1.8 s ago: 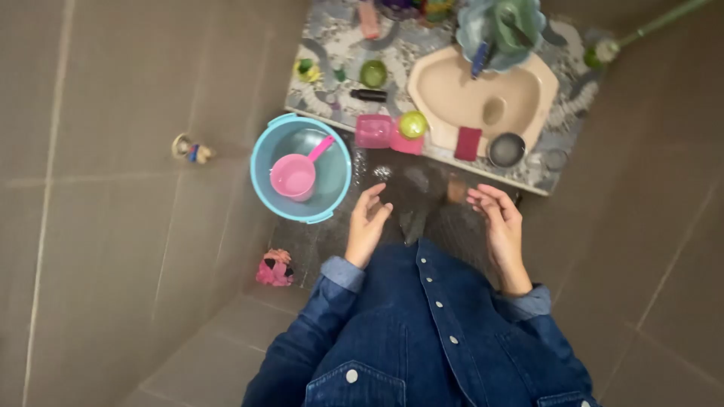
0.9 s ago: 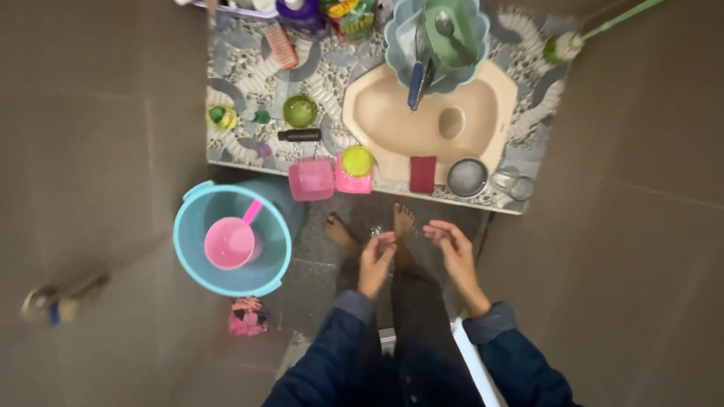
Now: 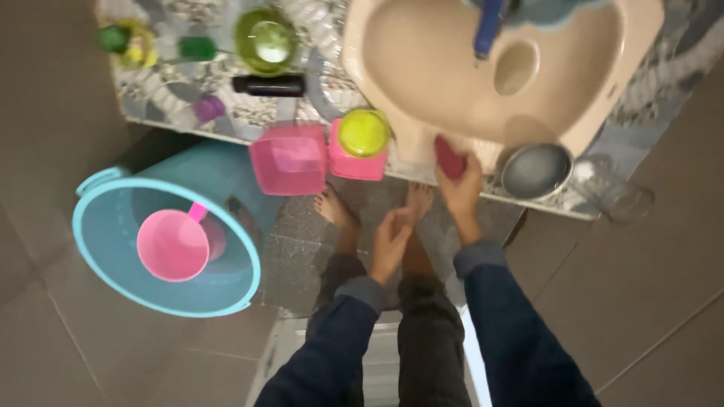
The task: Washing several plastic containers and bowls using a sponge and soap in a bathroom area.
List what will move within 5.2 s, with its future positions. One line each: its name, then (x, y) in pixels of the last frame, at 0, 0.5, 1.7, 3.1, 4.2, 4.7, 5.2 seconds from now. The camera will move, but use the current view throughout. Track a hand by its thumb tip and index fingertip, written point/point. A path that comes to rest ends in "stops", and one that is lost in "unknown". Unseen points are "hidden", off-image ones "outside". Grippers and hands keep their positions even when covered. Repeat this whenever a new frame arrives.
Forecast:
dark red sponge: (450, 158) (292, 243) (240, 186) (286, 245) (359, 348) (347, 369) (344, 368)
green dish soap bottle: (190, 49) (190, 49) (154, 76) (267, 311) outside outside outside
left hand: (409, 225)/(411, 211) (275, 252)/(281, 241) (194, 70)/(152, 62) (279, 286)/(266, 260) outside outside outside
right hand: (437, 165)/(457, 154) (326, 222)/(318, 195) (285, 169)/(281, 151) (356, 198)/(311, 190) (430, 313)/(354, 296) (418, 328)/(340, 310) (418, 333)/(339, 311)

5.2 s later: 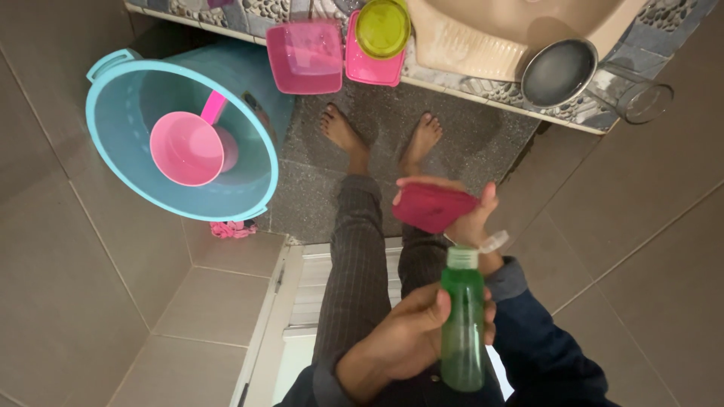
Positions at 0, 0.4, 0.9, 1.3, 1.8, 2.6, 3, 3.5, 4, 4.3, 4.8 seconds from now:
dark red sponge: (433, 207) (435, 206) (437, 205) (442, 211) (447, 202) (444, 210) (442, 212) (429, 184) (394, 86) (366, 62) (366, 73)
green dish soap bottle: (463, 320) (460, 317) (469, 322) (460, 319) (457, 316) (460, 318) (451, 317) (382, 257) (222, 43) (243, 22) outside
left hand: (439, 288)/(489, 297) (439, 286)/(474, 291) (445, 295)/(481, 303) (432, 293)/(473, 306) (430, 289)/(466, 299) (437, 299)/(477, 309) (429, 296)/(474, 310) (416, 271)/(418, 235) (283, 36)/(246, 16) (301, 20)/(268, 0) (271, 98)/(264, 90)
right hand: (505, 187)/(406, 184) (506, 191)/(408, 183) (498, 193)/(412, 186) (503, 200)/(410, 193) (523, 182)/(421, 178) (499, 202)/(415, 187) (496, 206)/(414, 191) (477, 149)/(406, 159) (442, 40)/(381, 51) (408, 14)/(352, 27) (402, 16)/(349, 30)

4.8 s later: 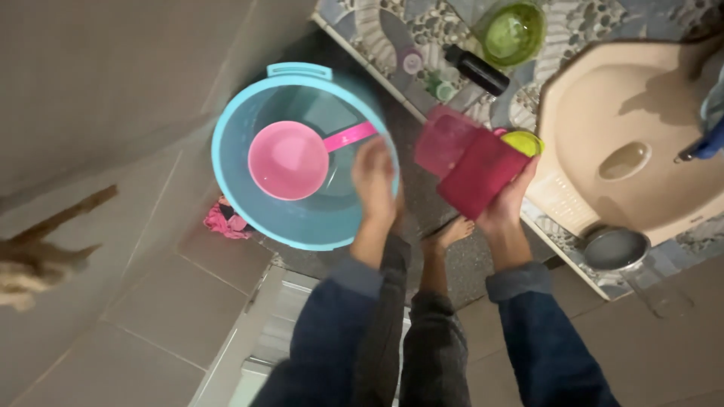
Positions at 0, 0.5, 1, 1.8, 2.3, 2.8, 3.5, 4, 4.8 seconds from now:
dark red sponge: (482, 174) (462, 183) (430, 192) (424, 204) (508, 201) (559, 177) (578, 187) (588, 173) (514, 244)
pink water dipper with handle: (288, 161) (293, 140) (316, 161) (328, 201) (335, 141) (295, 116) stops
square pink plastic container: (446, 140) (446, 140) (446, 140) (446, 140) (446, 140) (421, 119) (400, 157) (461, 196) (472, 222)
left hand: (385, 147)/(381, 137) (349, 119)/(359, 121) (338, 233)/(336, 229) (342, 278)/(335, 277) (343, 218)/(329, 205) (422, 153)/(415, 149) (388, 179)/(394, 176) (431, 193)/(447, 199) (455, 231)/(420, 182)
right hand: (543, 156)/(485, 136) (508, 157)/(450, 152) (442, 158)/(416, 167) (439, 170)/(411, 186) (549, 174)/(513, 173) (597, 159)/(582, 158) (621, 170)/(601, 171) (635, 158)/(606, 155) (517, 235)/(520, 214)

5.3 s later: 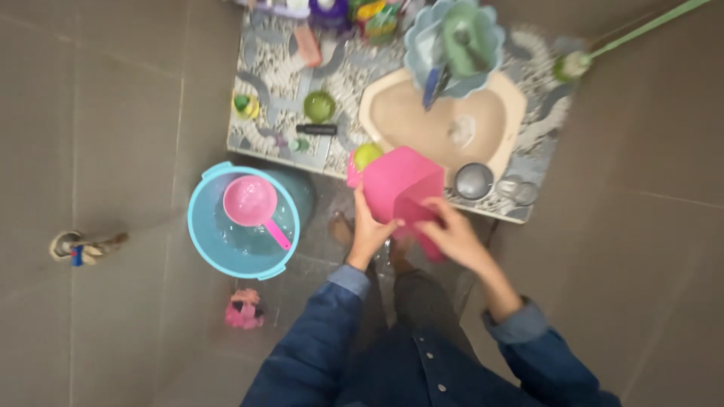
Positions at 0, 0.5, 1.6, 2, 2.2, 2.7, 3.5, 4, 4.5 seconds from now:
dark red sponge: (425, 232) (400, 245) hidden hidden (384, 214) (405, 216) (396, 214) (390, 213) (383, 241)
square pink plastic container: (403, 187) (423, 211) (406, 195) (409, 193) (417, 188) (415, 189) (412, 185) (399, 174) (413, 191)
left hand: (408, 221)/(365, 175) (402, 218)/(381, 181) (381, 213)/(349, 187) (351, 190)/(382, 185) (373, 189)/(373, 162) (380, 185)/(382, 157) (361, 182)/(369, 150) (340, 166)/(360, 138) (366, 177)/(381, 151)
right hand: (420, 225)/(424, 203) (386, 235)/(388, 227) (370, 238)/(383, 218) (363, 220)/(355, 201) (382, 230)/(379, 206) (403, 271)/(386, 220) (380, 203)/(377, 188) (373, 244)/(368, 224) (383, 251)/(391, 238)

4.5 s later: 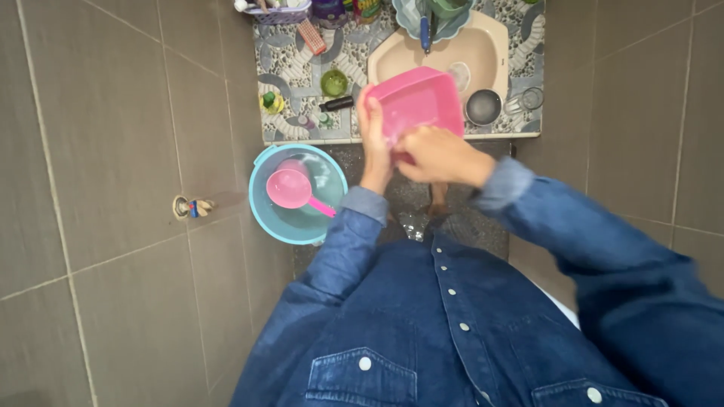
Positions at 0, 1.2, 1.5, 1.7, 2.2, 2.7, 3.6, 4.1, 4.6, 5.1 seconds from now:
dark red sponge: (403, 156) (398, 143) hidden hidden hidden hidden (413, 141) (418, 156) hidden hidden
square pink plastic container: (414, 110) (416, 108) (411, 113) (411, 106) (414, 95) (409, 97) (435, 99) (436, 106) (438, 105) (427, 108)
left hand: (368, 100)/(374, 83) (394, 110)/(352, 93) (385, 114)/(370, 101) (388, 108)/(370, 93) (369, 115)/(397, 103) (364, 104)/(370, 84) (389, 96)/(412, 103) (422, 117)/(393, 94) (413, 114)/(395, 91) (405, 110)/(386, 93)
right hand: (406, 162)/(409, 153) (393, 148)/(397, 138) (405, 172)/(385, 139) (420, 154)/(409, 137) (383, 115)/(377, 101) (409, 151)/(405, 139) (412, 105)/(395, 118) (421, 183)/(416, 148) (418, 149)/(422, 129) (412, 169)/(409, 147)

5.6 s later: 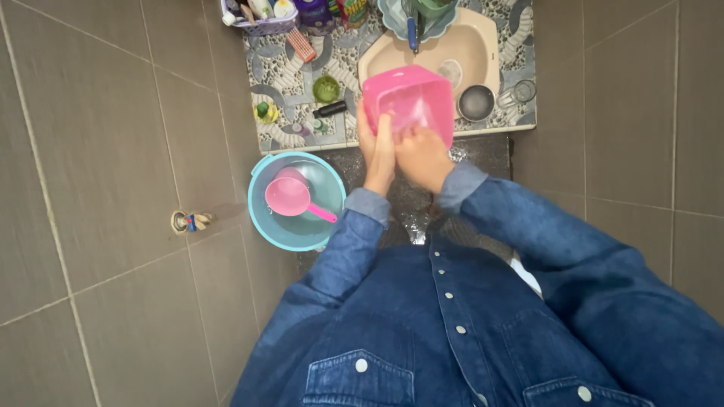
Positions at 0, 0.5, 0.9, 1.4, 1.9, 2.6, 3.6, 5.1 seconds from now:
square pink plastic container: (408, 106) (419, 106) (421, 112) (413, 93) (417, 95) (418, 99) (416, 92) (441, 109)
left hand: (387, 113)/(366, 94) (408, 118)/(367, 99) (399, 131)/(385, 120) (386, 120)/(369, 108) (365, 108)/(362, 86) (378, 104)/(365, 82) (375, 94)/(371, 73) (405, 101)/(406, 84)
right hand: (405, 150)/(405, 139) (412, 169)/(404, 142) (414, 164)/(404, 148) (397, 141)/(403, 135) (385, 130)/(383, 120) (389, 132)/(386, 137) (393, 135)/(388, 118) (395, 116)/(392, 113)

